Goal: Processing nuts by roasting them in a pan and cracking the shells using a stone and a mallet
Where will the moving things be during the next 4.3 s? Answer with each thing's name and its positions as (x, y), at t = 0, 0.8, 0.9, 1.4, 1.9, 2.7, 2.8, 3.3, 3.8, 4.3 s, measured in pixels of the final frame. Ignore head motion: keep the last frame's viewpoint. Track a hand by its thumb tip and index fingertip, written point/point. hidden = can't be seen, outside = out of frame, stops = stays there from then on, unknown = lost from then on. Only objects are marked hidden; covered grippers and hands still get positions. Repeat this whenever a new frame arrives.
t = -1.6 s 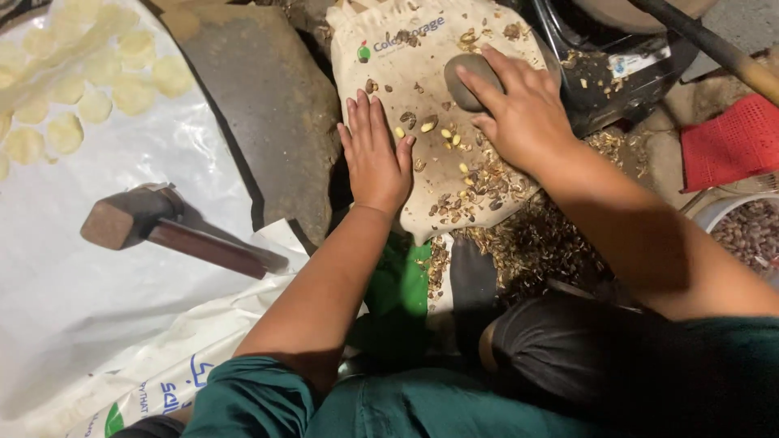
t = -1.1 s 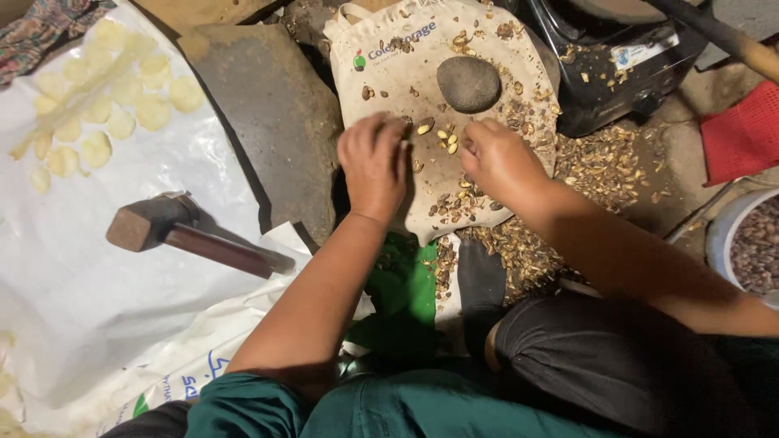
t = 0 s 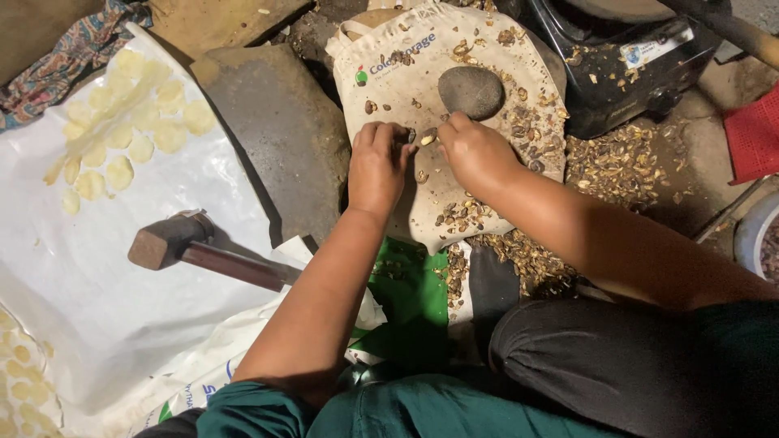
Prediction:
mallet with dark handle: (189, 247) (189, 247) (189, 247) (189, 247) (167, 233) (145, 124) (199, 139) (188, 134) (121, 121) (176, 135)
handful of pale shelled kernels: (436, 139) (439, 134) (443, 137) (328, 128) (64, 277) (147, 218) (157, 211) (204, 178) hidden hidden
left hand: (415, 149)/(402, 133) (401, 150)/(399, 141) (398, 152)/(393, 143) (299, 103)/(315, 115) outside/(13, 271) (202, 165)/(192, 165) (190, 176)/(182, 175) (186, 185)/(178, 179) (214, 161)/(203, 159) (190, 182)/(187, 187)
right hand: (447, 147)/(447, 135) (437, 147)/(437, 134) (443, 153)/(438, 132) (441, 86)/(425, 62) (186, 258)/(208, 215) (172, 161)/(199, 137) (217, 164)/(248, 125) (197, 152)/(235, 116) (144, 143)/(185, 128) (185, 154)/(224, 119)

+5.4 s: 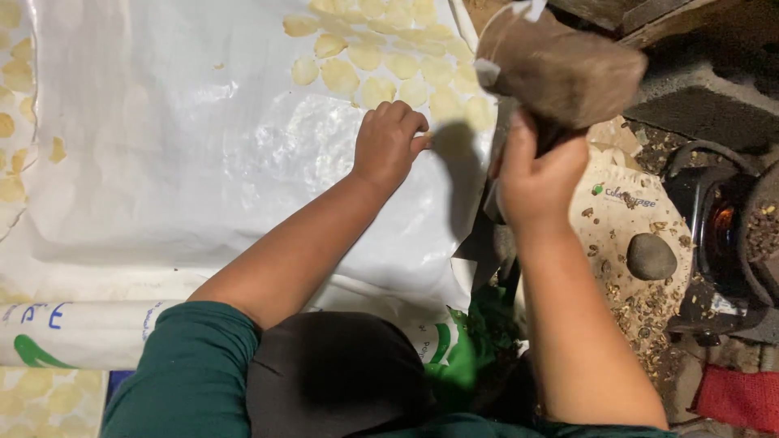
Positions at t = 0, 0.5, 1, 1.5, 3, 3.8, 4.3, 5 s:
mallet with dark handle: (557, 83) (470, 108) (531, 98) (489, 103) (414, 112) (409, 96) (423, 81) (418, 198)
left hand: (423, 143)/(415, 135) (385, 143)/(384, 137) (415, 140)/(407, 132) (394, 135)/(387, 135) (355, 129)/(352, 100) (360, 122)/(364, 109) (359, 121)/(362, 113) (353, 125)/(351, 115)
right hand: (498, 122)/(509, 126) (452, 135)/(482, 131) (487, 131)/(501, 127) (465, 133)/(486, 138) (410, 130)/(443, 124) (415, 115)/(440, 112) (414, 103)/(442, 105) (410, 219)/(442, 198)

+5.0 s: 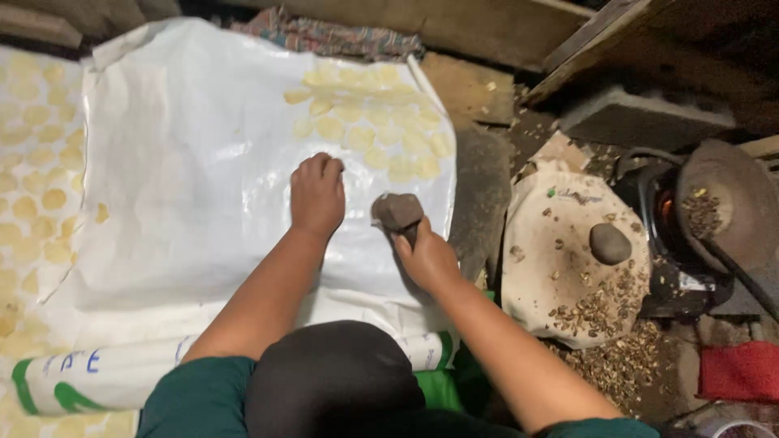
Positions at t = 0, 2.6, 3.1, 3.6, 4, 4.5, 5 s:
mallet with dark handle: (399, 217) hidden hidden (529, 219) stops
wire strainer with metal handle: hidden (754, 363) (758, 366) outside outside outside outside
perforated skimmer with wooden handle: (724, 258) (724, 258) (724, 258) (724, 258) (724, 258) (704, 279) (733, 290)
scoop of roasted nuts: (701, 213) (701, 213) (701, 213) (701, 213) (701, 213) (701, 213) (728, 247)
right hand: (397, 238)/(422, 219) (685, 380)/(693, 381) (677, 355)/(682, 356) outside outside (746, 331)/(729, 324) (751, 338)/(742, 321)

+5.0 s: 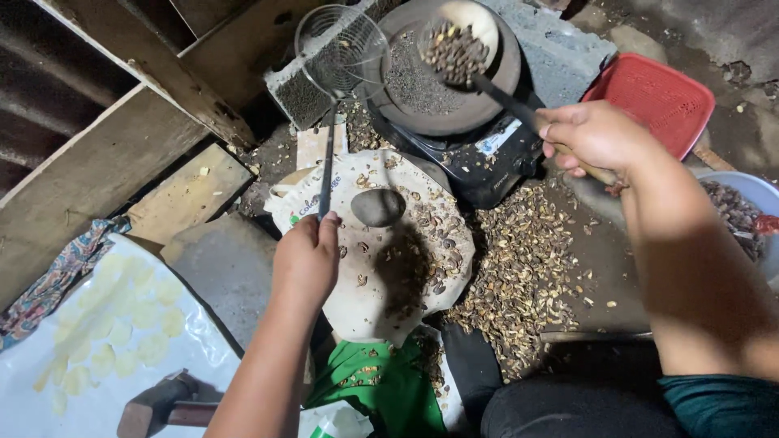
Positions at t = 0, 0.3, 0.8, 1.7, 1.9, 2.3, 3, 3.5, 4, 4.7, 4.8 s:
wire strainer with metal handle: (338, 75) (414, 97) (417, 90) (415, 92) (416, 88) (429, 81) (426, 98) (426, 98) (426, 98) (425, 109) (426, 111)
perforated skimmer with wooden handle: (497, 92) (480, 80) (518, 58) (494, 55) (492, 64) (487, 75) (487, 75) (487, 75) (476, 93) (501, 57) (536, 78)
red plastic basin: (651, 107) (651, 107) (651, 107) (651, 107) (651, 107) (653, 105) (695, 52) stops
pale blue tub of nuts: (739, 221) (739, 221) (739, 221) (739, 221) (739, 221) (739, 221) (739, 221) (661, 181) (615, 159) stops
scoop of roasted nuts: (455, 52) (442, 33) (418, 86) (418, 84) (420, 79) (432, 72) (430, 88) (430, 88) (430, 88) (429, 98) (429, 100)
left hand: (331, 218)/(331, 231) (381, 198)/(385, 218) (376, 198)/(386, 214) (380, 191)/(391, 207) (380, 189)/(385, 205) (389, 215)/(371, 205) (377, 266)/(367, 248) (377, 278)/(366, 262) (385, 288)/(371, 282) (379, 228)/(405, 230) (397, 222)/(413, 224)
right hand: (545, 131)/(534, 111) (522, 144)/(520, 117) (531, 145)/(536, 112) (509, 145)/(515, 111) (504, 130)/(511, 111) (585, 144)/(602, 134) (684, 223)/(642, 228) (635, 229)/(618, 226) (492, 168)/(494, 159) (556, 154)/(558, 123) (564, 159)/(571, 123)

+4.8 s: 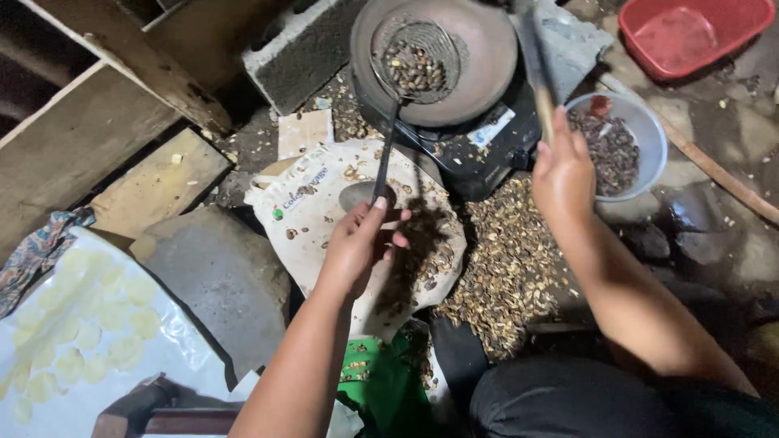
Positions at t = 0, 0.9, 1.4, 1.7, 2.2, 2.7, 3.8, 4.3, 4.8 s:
round grey stone: (365, 197) (365, 197) (380, 194) (395, 227) (411, 276) (412, 280) (412, 280) (382, 310) (390, 254)
wire strainer with metal handle: (410, 82) (412, 79) (439, 51) (445, 62) (454, 62) (436, 81) (384, 141) stops
perforated skimmer with wooden handle: (533, 49) (696, 196) stops
scoop of roasted nuts: (414, 68) (417, 66) (435, 38) (444, 46) (441, 56) (438, 65) (415, 61) hidden hidden
left hand: (376, 203)/(393, 205) (441, 232)/(439, 218) (380, 217)/(380, 172) (399, 254)/(394, 203) (413, 281)/(412, 239) (368, 238)/(374, 234) (348, 188)/(375, 179) (363, 257)/(359, 247) (357, 266)/(348, 263)
right hand: (550, 140)/(561, 102) (457, 184)/(452, 175) (552, 149)/(543, 128) (560, 158)/(551, 138) (572, 147)/(567, 127) (581, 163)/(569, 141) (429, 90)/(428, 85) (386, 320)/(378, 286) (398, 262)/(397, 228)

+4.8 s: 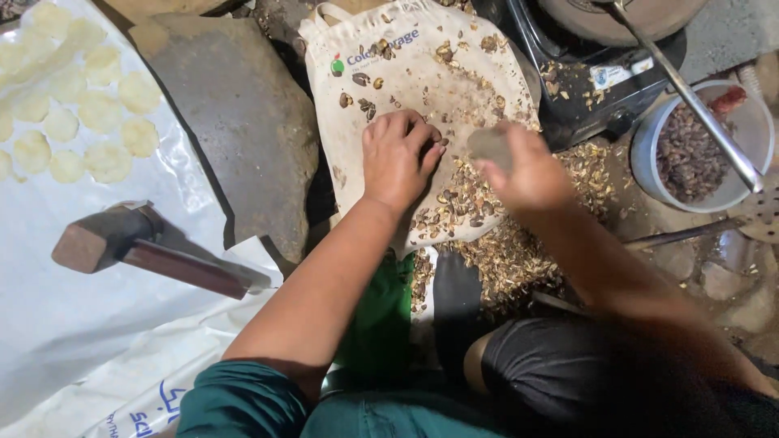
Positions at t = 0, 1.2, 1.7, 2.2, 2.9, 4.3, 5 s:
round grey stone: (492, 148) (446, 137) (452, 135) (450, 127) (462, 159) (401, 138) (393, 118)
left hand: (439, 149)/(432, 141) (417, 144)/(415, 130) (426, 150)/(417, 141) (409, 147)/(404, 136) (420, 137)/(411, 131) (387, 147)/(377, 130) (379, 153)/(358, 119)
right hand: (484, 162)/(499, 127) (445, 148)/(449, 112) (447, 147)/(455, 111) (445, 135)/(458, 104) (454, 167)/(469, 141) (409, 154)/(405, 114) (394, 145)/(393, 106)

